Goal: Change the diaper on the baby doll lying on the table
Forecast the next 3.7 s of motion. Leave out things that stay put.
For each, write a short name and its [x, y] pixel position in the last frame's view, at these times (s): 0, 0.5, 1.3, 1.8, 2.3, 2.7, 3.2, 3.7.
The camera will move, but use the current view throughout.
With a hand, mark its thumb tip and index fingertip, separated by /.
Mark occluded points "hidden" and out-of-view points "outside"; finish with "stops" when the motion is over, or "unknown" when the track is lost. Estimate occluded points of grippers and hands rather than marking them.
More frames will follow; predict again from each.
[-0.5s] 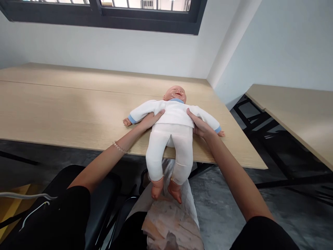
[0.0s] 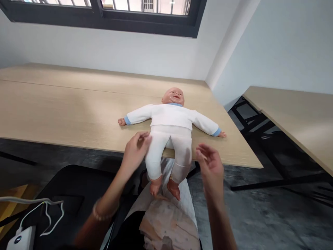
white printed diaper: [168, 224] [168, 224] [168, 224] [181, 233] [183, 234] [211, 212] [194, 226] [190, 229]
left hand: [151, 136]/[150, 136] [159, 174]/[147, 155] [157, 211]/[171, 205] [168, 210]/[172, 211] [175, 200]/[174, 198] [184, 209]/[183, 200] [177, 233]/[181, 209] [172, 221]/[179, 204]
right hand: [196, 151]/[200, 146] [176, 177]/[186, 165] [207, 205]/[210, 194] outside/[185, 212] [200, 213]/[196, 206] [219, 208]/[220, 211] [209, 204]/[209, 203] [216, 204]/[199, 206]

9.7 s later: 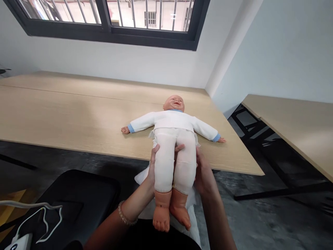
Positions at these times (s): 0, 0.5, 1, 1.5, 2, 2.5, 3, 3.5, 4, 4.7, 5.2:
white printed diaper: [171, 172] [171, 172] [171, 172] [181, 153] [178, 138] [183, 138] [184, 136] [182, 136] [179, 135] [181, 139] [177, 137]
right hand: [196, 150]/[188, 144] [187, 175]/[204, 158] [186, 184]/[174, 171] [190, 165]/[189, 160] [188, 129]/[188, 129] [193, 129]/[192, 129] [193, 129]/[192, 128] [192, 129]/[191, 129] [185, 117]/[184, 119] [184, 125]/[190, 120] [200, 130]/[194, 135]

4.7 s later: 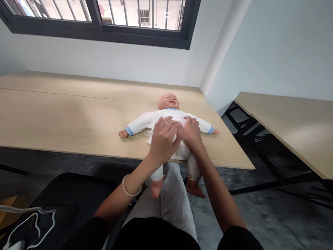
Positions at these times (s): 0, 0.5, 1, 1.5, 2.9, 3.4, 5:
white printed diaper: [174, 138] [171, 136] [167, 138] [168, 139] [166, 138] [166, 138] [166, 135]
left hand: [178, 132]/[181, 128] [188, 141]/[191, 133] [179, 137]/[183, 134] [177, 137]/[184, 134] [178, 137]/[179, 131] [174, 134]/[177, 124] unknown
right hand: [179, 123]/[184, 118] [194, 127]/[189, 133] [185, 127]/[178, 131] [189, 150]/[190, 141] [175, 125]/[175, 125] [174, 128]/[172, 126] [171, 133]/[169, 134]

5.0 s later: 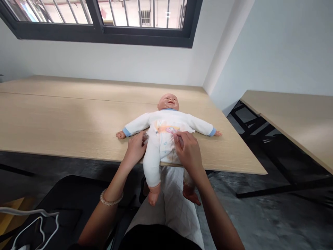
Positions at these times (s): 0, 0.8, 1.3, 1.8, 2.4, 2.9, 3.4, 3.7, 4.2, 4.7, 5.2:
right hand: [175, 136]/[173, 137] [175, 137]/[173, 138] [174, 136]/[173, 137] [143, 134]/[147, 129] [147, 128]/[147, 131] [153, 129]/[151, 132] unknown

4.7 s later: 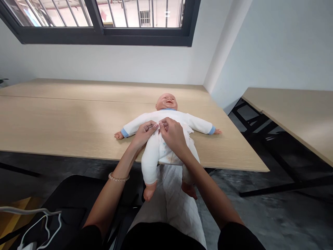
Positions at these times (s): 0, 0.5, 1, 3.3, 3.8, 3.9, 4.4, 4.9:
white printed diaper: [170, 139] [170, 139] [170, 139] [175, 134] [172, 137] stops
right hand: [161, 124]/[159, 126] [159, 126]/[156, 122] [162, 125]/[157, 122] [164, 157]/[154, 138] [157, 165]/[150, 148] [153, 165]/[148, 149] [144, 134]/[140, 130] [144, 135]/[139, 134]

